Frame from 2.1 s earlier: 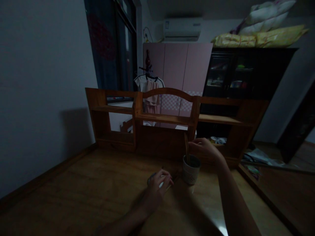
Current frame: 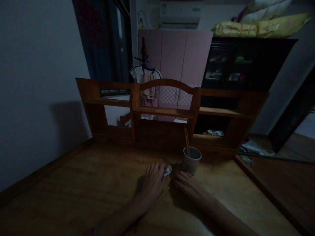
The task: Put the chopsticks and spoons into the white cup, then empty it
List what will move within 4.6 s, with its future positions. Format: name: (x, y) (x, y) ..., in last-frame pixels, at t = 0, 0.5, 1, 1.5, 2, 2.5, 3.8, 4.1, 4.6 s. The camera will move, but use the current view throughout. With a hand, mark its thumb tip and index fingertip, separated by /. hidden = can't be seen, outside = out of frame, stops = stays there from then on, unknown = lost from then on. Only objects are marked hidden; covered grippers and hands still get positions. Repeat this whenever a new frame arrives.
light wooden chopstick pair: (161, 197) (161, 197) (164, 169) (173, 163) (183, 172) (187, 176) (187, 174) stops
left hand: (165, 175)/(167, 170) (168, 182)/(165, 182) (166, 164)/(165, 169) (173, 168)/(175, 165) (182, 179)/(183, 178) (184, 186)/(188, 188) (186, 192)/(192, 195) (186, 192)/(192, 196) (186, 191)/(189, 193)
right hand: (178, 186)/(174, 185) (179, 187)/(177, 186) (180, 184)/(175, 179) (194, 173)/(187, 165) (192, 177)/(188, 166) (191, 180)/(186, 172) (186, 180)/(184, 181) stops

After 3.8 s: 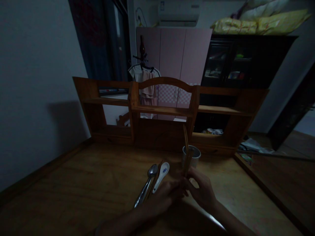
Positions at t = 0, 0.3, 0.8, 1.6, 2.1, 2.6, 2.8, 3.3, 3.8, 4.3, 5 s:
left hand: (185, 190)/(191, 193) (185, 190)/(191, 194) (185, 189)/(188, 191) (186, 189)/(191, 187) (184, 188)/(187, 186) (185, 189)/(189, 188) (186, 191)/(189, 188) (186, 191)/(189, 189) (186, 191)/(188, 191) stops
right hand: (185, 178)/(183, 179) (185, 178)/(184, 182) (184, 178)/(185, 181) (184, 179)/(182, 178) (190, 180)/(185, 172) (189, 181)/(185, 176) (190, 181)/(186, 174) (190, 180)/(185, 174) (190, 181)/(186, 174) (190, 181)/(185, 177) (190, 182)/(186, 178)

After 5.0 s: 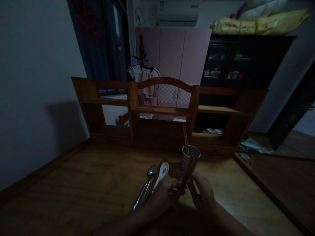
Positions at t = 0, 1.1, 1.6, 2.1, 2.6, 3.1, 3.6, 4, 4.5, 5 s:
light wooden chopstick pair: (187, 176) (187, 176) (186, 174) (184, 173) (182, 170) (182, 169) (220, 127) (215, 132) (198, 141) (198, 142)
left hand: (185, 192)/(187, 192) (186, 192)/(187, 193) (186, 192)/(188, 193) (184, 191)/(186, 192) (185, 191)/(184, 195) (183, 188)/(184, 188) (183, 185)/(186, 189) stops
right hand: (190, 182)/(185, 179) (190, 182)/(186, 182) (189, 176)/(185, 167) (192, 157)/(184, 151) (186, 158)/(182, 157) (182, 157)/(183, 160) (231, 120)/(227, 120) (221, 123)/(220, 125) (198, 134)/(199, 136) (196, 135)/(197, 137)

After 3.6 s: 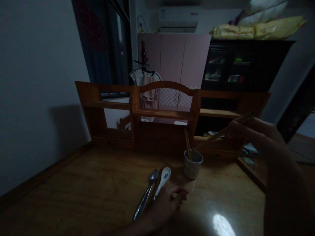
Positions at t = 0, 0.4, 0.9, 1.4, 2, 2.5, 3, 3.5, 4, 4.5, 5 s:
light wooden chopstick pair: (224, 132) (221, 137) (205, 146) (203, 146) (201, 146) stops
left hand: (186, 192)/(189, 196) (186, 192)/(189, 200) (187, 192)/(190, 200) (187, 192)/(189, 201) (187, 193)/(189, 202) (187, 192)/(188, 202) (185, 191)/(187, 199) (163, 170)/(160, 168) (161, 171)/(159, 172) (164, 174)/(159, 174) (163, 165)/(161, 167)
right hand: (234, 125)/(231, 124) (224, 128)/(223, 129) (201, 138)/(201, 140) (198, 139)/(200, 142) (197, 141)/(197, 141) (197, 142)/(197, 143) (197, 142)/(197, 144) (197, 140)/(204, 148) (202, 133)/(208, 145) (207, 130)/(208, 141) (209, 128)/(210, 139)

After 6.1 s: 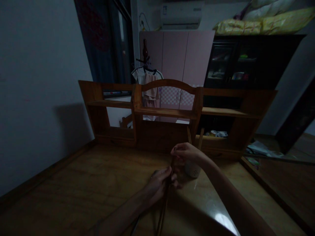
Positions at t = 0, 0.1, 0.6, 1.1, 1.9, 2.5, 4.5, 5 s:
dark brown chopstick pair: hidden hidden (194, 170) (192, 166) (194, 160) (193, 164) (193, 162) (196, 163)
left hand: (172, 168)/(177, 172) (175, 173)/(181, 177) (186, 192)/(192, 194) (180, 184)/(184, 185) (187, 192)/(187, 194) (185, 191)/(183, 201) (179, 181)/(184, 183) (180, 183)/(186, 185)
right hand: (171, 152)/(172, 154) (176, 147)/(177, 150) (200, 134)/(198, 136) (192, 146)/(192, 151) (191, 149)/(192, 153) (192, 148)/(192, 152) (188, 145)/(188, 146) (184, 150)/(185, 151)

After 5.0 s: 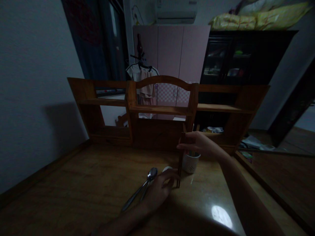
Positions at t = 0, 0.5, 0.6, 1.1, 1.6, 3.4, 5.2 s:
dark brown chopstick pair: (181, 159) (180, 160) (180, 160) (179, 161) (180, 160) (204, 136) (200, 141)
right hand: (179, 147)/(181, 148) (178, 147)/(179, 148) (178, 147)/(179, 148) (177, 148)/(179, 151) (179, 148)/(178, 150) (206, 128)/(208, 128) (198, 141)/(196, 142)

